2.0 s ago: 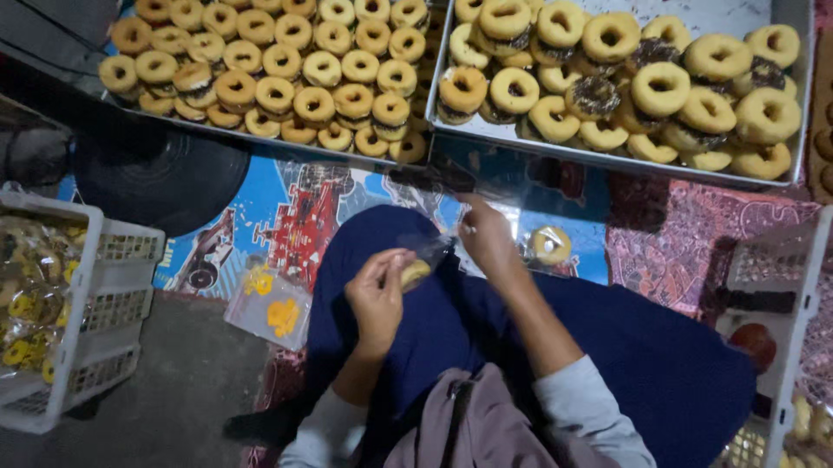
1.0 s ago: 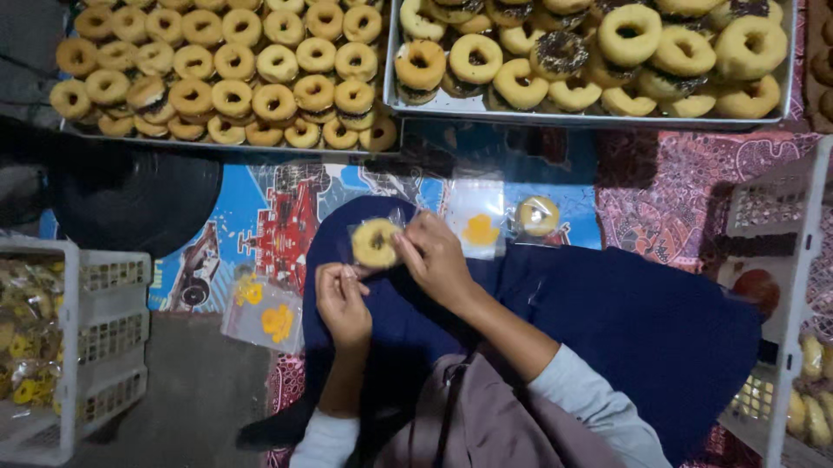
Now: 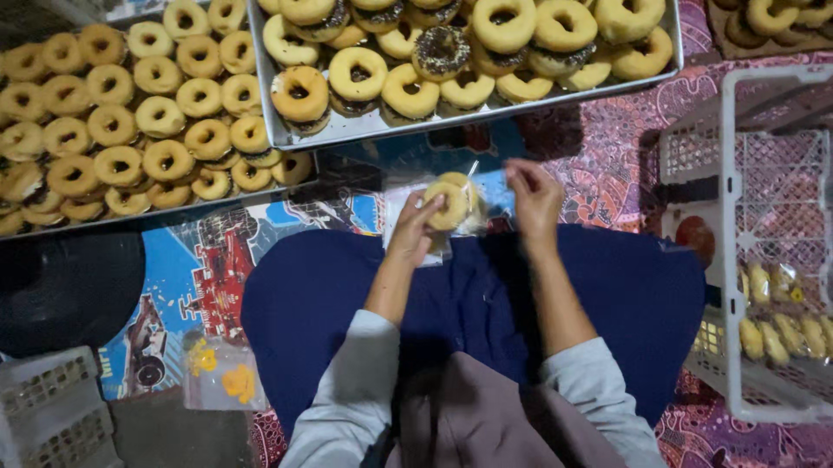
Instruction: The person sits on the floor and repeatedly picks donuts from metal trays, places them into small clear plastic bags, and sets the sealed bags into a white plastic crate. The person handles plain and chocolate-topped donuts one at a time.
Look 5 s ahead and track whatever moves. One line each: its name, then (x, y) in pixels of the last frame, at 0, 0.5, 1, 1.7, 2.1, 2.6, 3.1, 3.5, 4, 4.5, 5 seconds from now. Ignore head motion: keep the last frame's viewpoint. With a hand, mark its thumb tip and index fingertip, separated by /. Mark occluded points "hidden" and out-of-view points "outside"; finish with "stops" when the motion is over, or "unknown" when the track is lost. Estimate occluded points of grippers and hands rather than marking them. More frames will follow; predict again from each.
bagged chocolate donut: (444, 205) (463, 219) outside hidden hidden hidden hidden hidden hidden hidden hidden
bagged donut: (462, 198) (654, 223) outside outside outside outside hidden hidden hidden hidden hidden
chocolate sprinkle donut: (442, 52) (442, 52) (442, 52) (442, 52) (442, 52) (442, 52) (442, 52) (442, 52) (442, 52) (409, 165) (392, 198)
clear bag with yellow logo: hidden hidden (444, 226) (413, 230) (408, 235) (414, 237) (463, 198) (420, 170) (357, 138) (357, 133) (380, 186)
left hand: (440, 194)/(437, 188) (466, 212)/(456, 196) (461, 212)/(450, 190) (400, 211)/(398, 208) (395, 213)/(393, 206) (400, 212)/(401, 197) (473, 214)/(451, 170) (435, 194)/(435, 177) (315, 129)/(329, 128) (301, 131)/(329, 117) (440, 257)/(362, 206)
right hand: (511, 168)/(513, 154) (480, 184)/(470, 191) outside (772, 251)/(776, 237) (737, 238)/(728, 239) (717, 266)/(730, 283) (477, 188)/(476, 180) (455, 209)/(439, 174) (433, 96)/(476, 20) (418, 197)/(433, 158) (399, 216)/(408, 163)

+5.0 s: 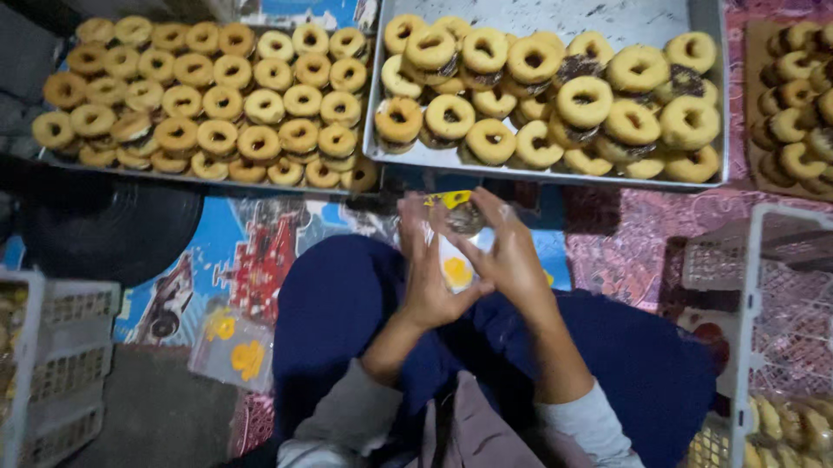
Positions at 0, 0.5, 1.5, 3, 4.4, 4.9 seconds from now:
chocolate sprinkle donut: (458, 216) (361, 308) (348, 330) (387, 282) (509, 253) (509, 253)
clear bag with yellow logo: (450, 204) (362, 303) (349, 325) (388, 282) (509, 253) (509, 253)
chocolate-topped yellow donut: (584, 101) (584, 101) (584, 101) (584, 101) (584, 101) (576, 118)
clear bag with yellow logo: hidden hidden hidden hidden (444, 199) (412, 171)
left hand: (487, 276)/(434, 214) (382, 327)/(344, 278) (336, 304)/(340, 289) (366, 296)/(368, 297) (435, 189)/(427, 169) (378, 162)/(404, 155)
right hand: (456, 235)/(477, 193) (367, 311)/(365, 303) (345, 327)/(327, 300) (397, 271)/(413, 256) (454, 253)/(446, 234) (546, 130)/(602, 91)

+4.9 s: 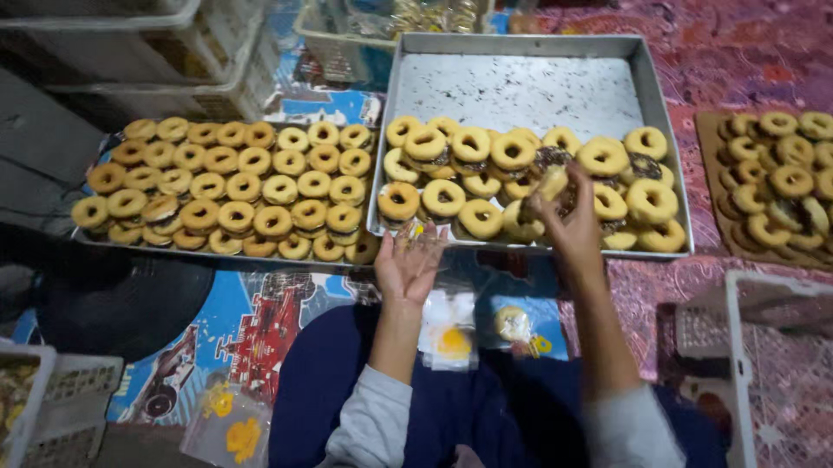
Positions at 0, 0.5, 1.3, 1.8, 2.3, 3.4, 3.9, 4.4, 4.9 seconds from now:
chocolate-topped yellow donut: (556, 190) (454, 272) (351, 377) (353, 359) (340, 345) (363, 346) (510, 313) hidden hidden
clear bag with yellow logo: (415, 237) (439, 256) (347, 374) (347, 358) (340, 345) (364, 346) (510, 313) hidden hidden
clear bag with yellow logo: hidden hidden hidden hidden hidden (450, 334) (453, 333) (452, 286) (440, 257)
left hand: (385, 229)/(408, 223) (423, 267)/(432, 245) (338, 364)/(341, 354) (340, 364)/(320, 349) (319, 362)/(322, 360) (336, 358)/(336, 357) (442, 308)/(444, 300) (438, 273)/(427, 254) (441, 248)/(434, 241)
right hand: (531, 200)/(575, 168) (441, 289)/(464, 249) (350, 376)/(336, 360) (378, 370)/(370, 348) (361, 341)/(360, 330) (379, 341)/(381, 342) (517, 302)/(538, 290) (463, 282)/(465, 267) (456, 305)/(450, 295)

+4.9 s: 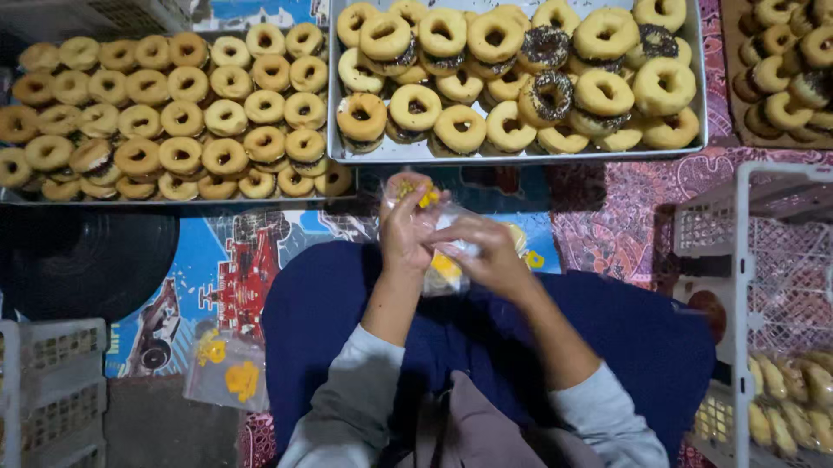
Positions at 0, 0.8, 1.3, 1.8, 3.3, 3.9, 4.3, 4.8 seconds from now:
golden chocolate sprinkle donut: (548, 97) (452, 201) (399, 259) (332, 370) (420, 279) (506, 244) (742, 268) hidden
clear bag with yellow logo: (422, 198) (408, 176) (393, 245) (332, 363) (420, 279) (506, 244) (737, 270) hidden
clear bag with yellow logo: (532, 260) (532, 260) (532, 260) (532, 260) (532, 260) (525, 259) (520, 258) (555, 236)
left hand: (424, 184)/(416, 175) (358, 166)/(385, 151) (456, 323)/(429, 269) (316, 327)/(323, 317) (405, 287)/(399, 289) (500, 237)/(501, 239) (548, 230)/(532, 215) (565, 232)/(566, 228)
right hand: (446, 249)/(438, 238) (456, 231)/(470, 191) (418, 281)/(416, 225) (337, 348)/(348, 344) (434, 265)/(432, 269) (516, 229)/(517, 241) (751, 270)/(756, 244) (760, 283)/(776, 263)

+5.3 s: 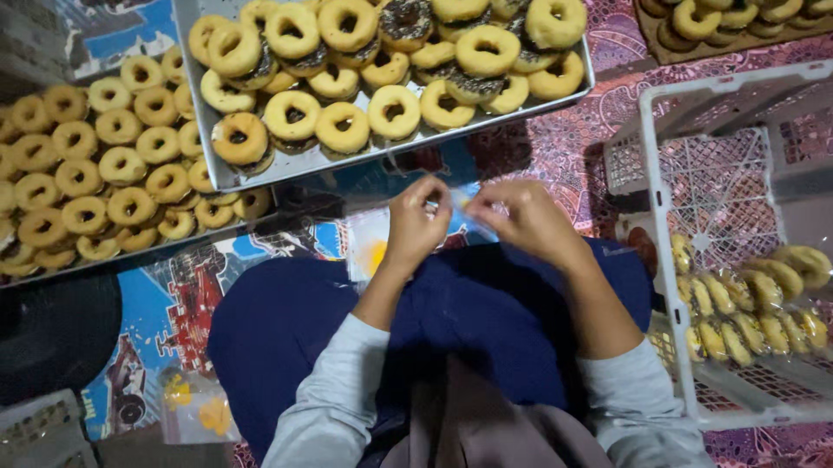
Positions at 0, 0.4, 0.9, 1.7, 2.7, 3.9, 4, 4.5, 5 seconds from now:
chocolate-topped yellow donut: (485, 51) (485, 51) (485, 51) (505, 99) (266, 393) (282, 356) (260, 355) (415, 229) hidden
clear bag with yellow logo: (461, 202) (428, 192) (460, 176) (357, 141) (260, 389) (282, 357) (260, 356) (414, 230) hidden
clear bag with yellow logo: hidden hidden hidden hidden (335, 318) (335, 318) (335, 318) (370, 284) (350, 240)
left hand: (450, 196)/(448, 192) (448, 194)/(443, 193) (466, 213)/(463, 208) (321, 140)/(345, 128) (247, 358)/(257, 342) (260, 352)/(267, 347) (248, 367)/(254, 367) (375, 241)/(368, 234) (372, 228)/(342, 205)
right hand: (470, 218)/(469, 204) (473, 214)/(474, 174) (481, 223)/(474, 198) (489, 129)/(507, 77) (270, 376)/(267, 368) (290, 333)/(286, 332) (291, 329)/(300, 331) (423, 211)/(422, 210) (381, 220)/(383, 212)

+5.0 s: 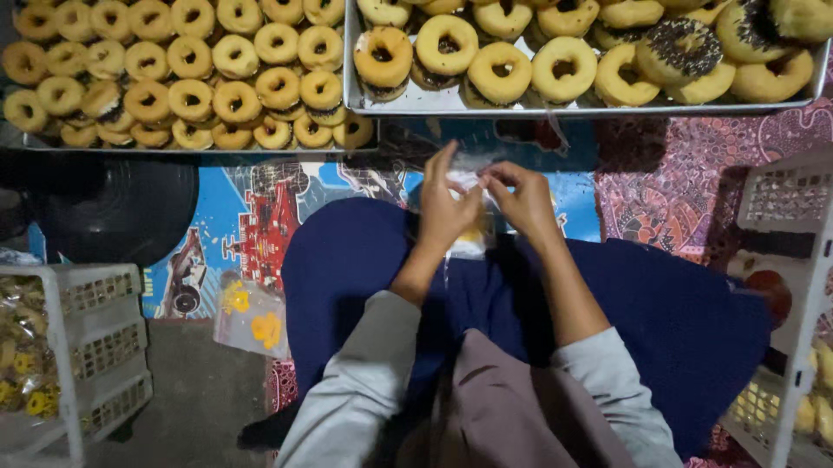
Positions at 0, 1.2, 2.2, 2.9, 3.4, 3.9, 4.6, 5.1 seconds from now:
chocolate sprinkle donut: (679, 52) (673, 52) (406, 265) (365, 303) (359, 289) (351, 289) (360, 311) (349, 310)
clear bag with yellow logo: (466, 189) (466, 120) (394, 287) (351, 319) (341, 300) (326, 315) (342, 332) (331, 327)
left hand: (477, 183)/(453, 150) (411, 104)/(453, 104) (392, 270)/(397, 257) (352, 299)/(359, 287) (304, 268)/(334, 251) (322, 297)/(330, 301) (331, 310)/(338, 320) (294, 287)/(309, 289)
right hand: (485, 176)/(487, 169) (642, 65)/(710, 51) (426, 260)/(425, 239) (393, 241)/(390, 226) (386, 270)/(379, 257) (388, 264)/(379, 265) (383, 304)/(375, 290) (375, 279)/(373, 279)

